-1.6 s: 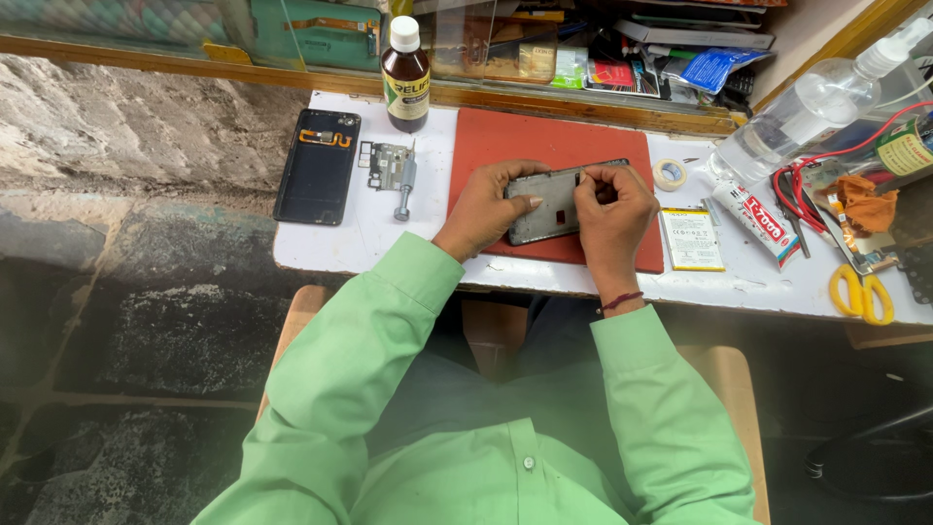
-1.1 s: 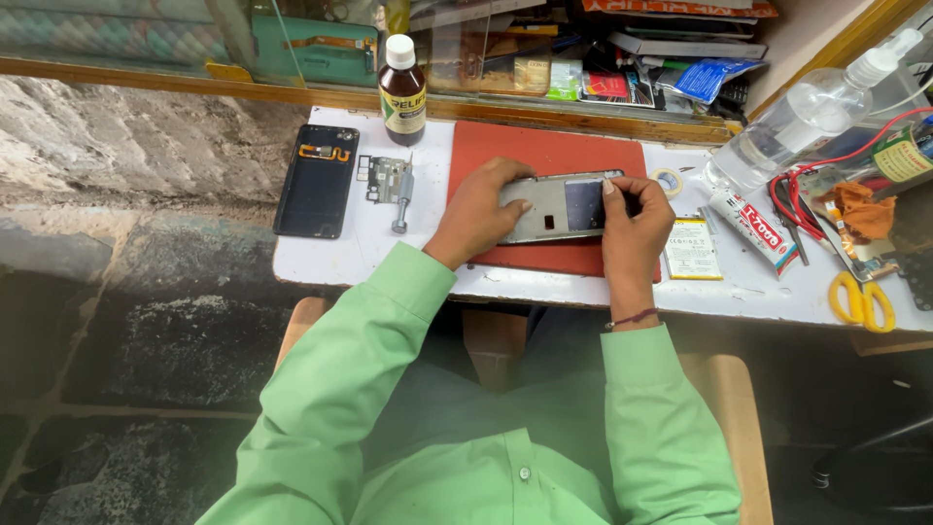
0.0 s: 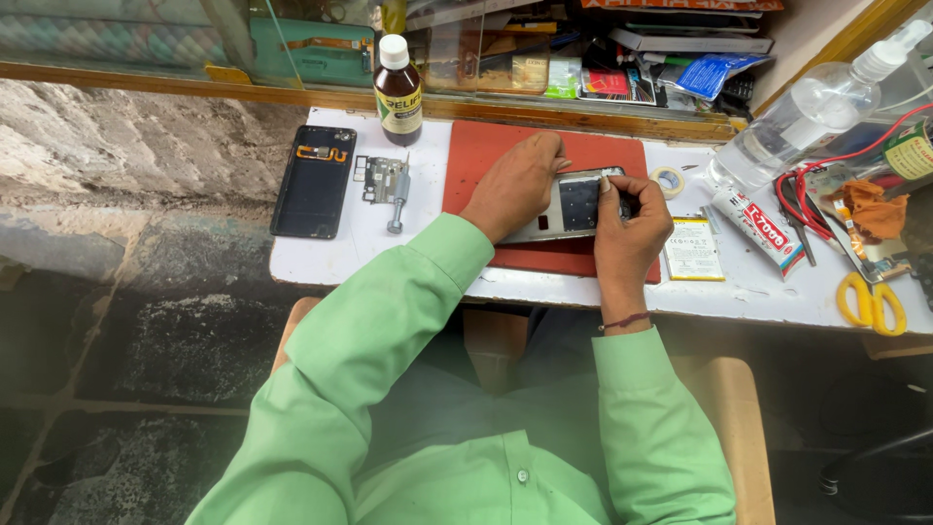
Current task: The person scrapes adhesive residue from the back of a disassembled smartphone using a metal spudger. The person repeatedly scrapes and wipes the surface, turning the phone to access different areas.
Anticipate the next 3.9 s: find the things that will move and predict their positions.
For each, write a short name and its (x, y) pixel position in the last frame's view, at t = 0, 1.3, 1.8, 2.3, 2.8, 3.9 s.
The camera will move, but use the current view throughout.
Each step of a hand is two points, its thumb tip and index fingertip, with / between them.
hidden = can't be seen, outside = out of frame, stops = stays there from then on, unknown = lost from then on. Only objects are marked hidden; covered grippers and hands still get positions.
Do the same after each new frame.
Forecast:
grey metal smartphone frame: (566, 206) (549, 209) (556, 220) stops
small metal spudger: hidden hidden hidden (549, 200) (537, 202) (528, 208)
left hand: (565, 160)/(551, 161) (548, 132)/(586, 136) (539, 219)/(548, 199) (529, 219)/(531, 197) (529, 219)/(532, 197) (519, 193)/(527, 196)
right hand: (607, 181)/(611, 185) (585, 137)/(590, 138) (613, 164)/(620, 170) (550, 199)/(554, 198) (540, 201)/(544, 200) (536, 211)/(534, 207)

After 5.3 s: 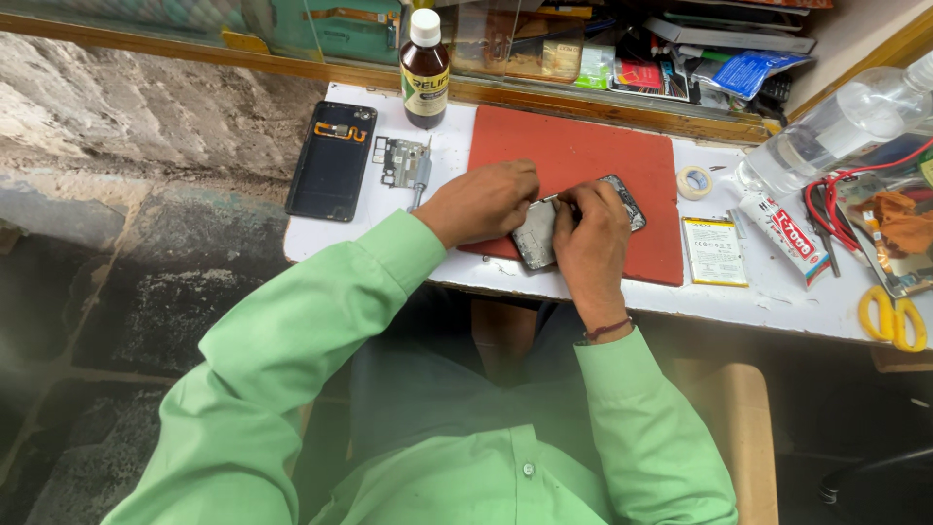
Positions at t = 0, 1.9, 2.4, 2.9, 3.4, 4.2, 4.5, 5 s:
grey metal smartphone frame: (574, 222) (586, 204) stops
small metal spudger: hidden hidden hidden hidden (573, 184) (576, 182) (583, 182) (631, 180)
left hand: (522, 208)/(527, 199) (549, 188)/(544, 171) (550, 186)/(546, 167) (557, 195)/(557, 170) stops
right hand: (563, 203)/(564, 201) (806, 181)/(820, 178) (865, 468)/(879, 450) (592, 201)/(597, 199) (578, 184)/(579, 185) (582, 182)/(581, 183) (587, 181)/(588, 182) (635, 175)/(637, 177)

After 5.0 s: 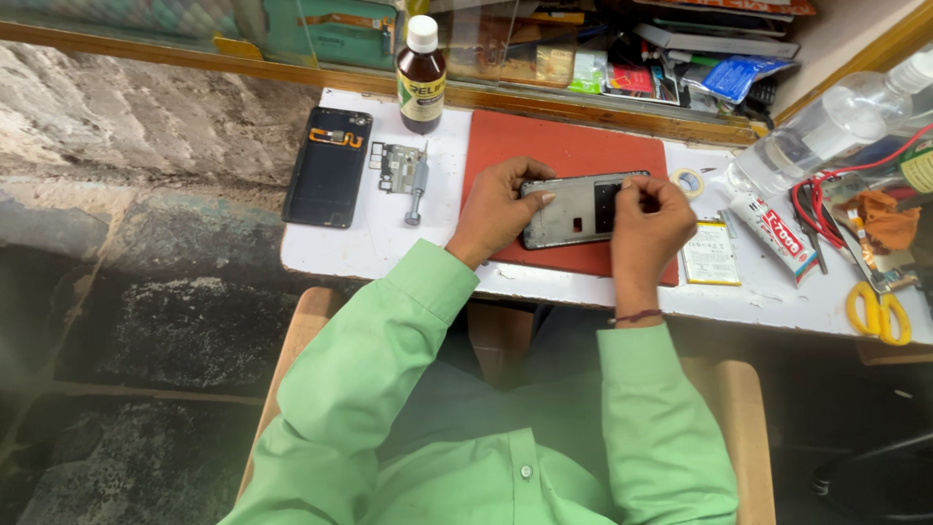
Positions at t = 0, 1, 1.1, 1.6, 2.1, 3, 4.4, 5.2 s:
left hand: (551, 197)/(553, 178) (575, 207)/(592, 181) (574, 207)/(597, 178) (577, 212)/(610, 176) stops

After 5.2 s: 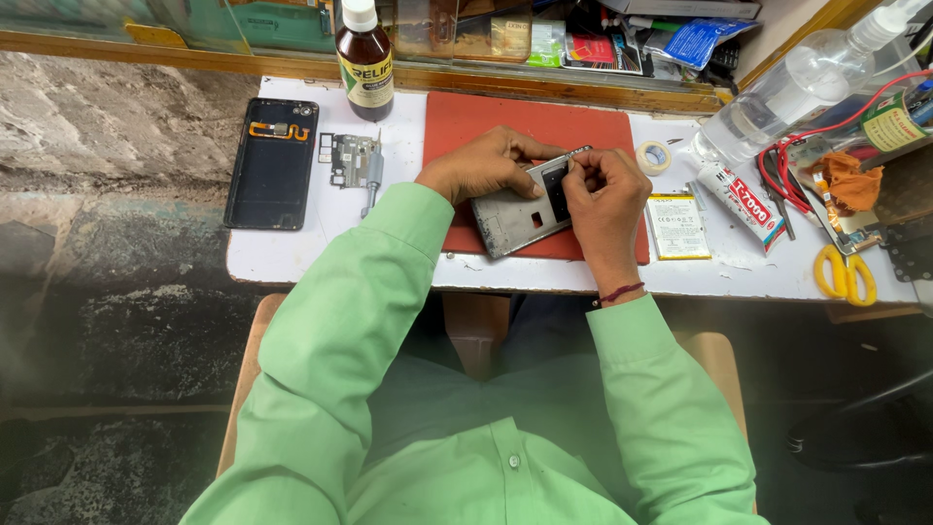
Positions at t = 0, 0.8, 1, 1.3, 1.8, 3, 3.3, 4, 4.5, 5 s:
grey metal smartphone frame: (535, 204) (535, 203) (535, 203) (535, 202) (537, 204) (544, 221) (543, 222) (538, 217) (538, 212) (534, 205)
left hand: (533, 193)/(567, 157) (533, 193)/(567, 156) (531, 193)/(567, 155) (531, 193)/(567, 156) (554, 177)/(560, 157) (587, 162)/(584, 162) (586, 162)/(576, 162) (569, 162)/(562, 155) (559, 167)/(558, 154) (547, 142)/(540, 137)
right hand: (575, 163)/(576, 163) (574, 162)/(575, 162) (581, 158)/(583, 157) (576, 160)/(579, 162) (606, 149)/(610, 155) (593, 157)/(604, 166) (593, 159)/(603, 166) (595, 159)/(599, 163) stops

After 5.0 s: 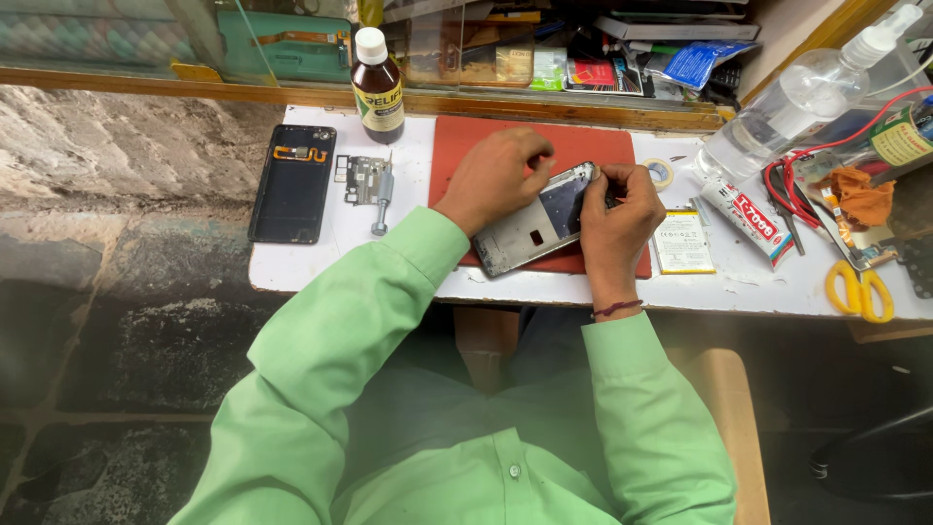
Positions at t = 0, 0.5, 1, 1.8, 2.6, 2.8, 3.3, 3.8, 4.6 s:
grey metal smartphone frame: (539, 220) (563, 192) (546, 211) (536, 221) (536, 222) (535, 222) (535, 220) (545, 169) (539, 167)
small metal spudger: hidden hidden (559, 153) (549, 150) (543, 155) (540, 162) (525, 189) (530, 139) (511, 129)
left hand: (551, 160)/(545, 155) (556, 107)/(563, 113) (517, 103)/(589, 131) (515, 103)/(580, 148) (517, 104)/(580, 154) (515, 103)/(575, 160) (514, 95)/(595, 152) (503, 107)/(567, 102) (507, 115)/(560, 102)
right hand: (599, 170)/(603, 174) (604, 163)/(614, 165) (564, 156)/(570, 154) (553, 150)/(555, 150) (550, 158)/(549, 155) (546, 164)/(546, 158) (537, 186)/(538, 180) (535, 142)/(539, 136) (515, 136)/(518, 133)

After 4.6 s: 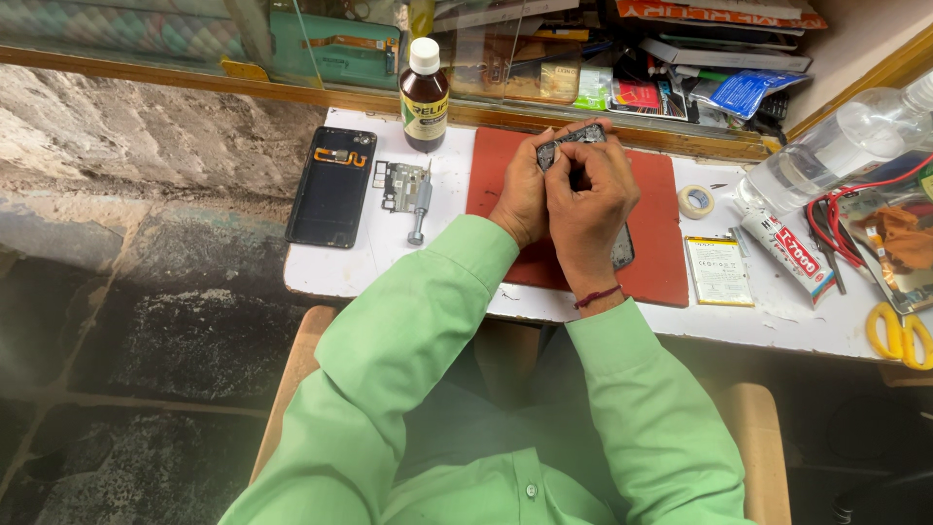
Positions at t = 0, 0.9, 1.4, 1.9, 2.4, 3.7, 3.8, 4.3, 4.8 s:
grey metal smartphone frame: (579, 187) (578, 187) (579, 184) (580, 184) (580, 185) (620, 210) stops
left hand: (548, 132)/(603, 123) (548, 131)/(601, 125) (549, 132)/(602, 124) (549, 130)/(604, 123) (551, 129)/(605, 123) (588, 150)/(585, 142) (586, 148)/(582, 143) (587, 148)/(575, 147) (577, 139)/(568, 135)
right hand: (560, 154)/(563, 152) (559, 155)/(561, 152) (559, 155)/(560, 152) (561, 154)/(563, 152) (557, 154)/(560, 154) (647, 184)/(654, 187) stops

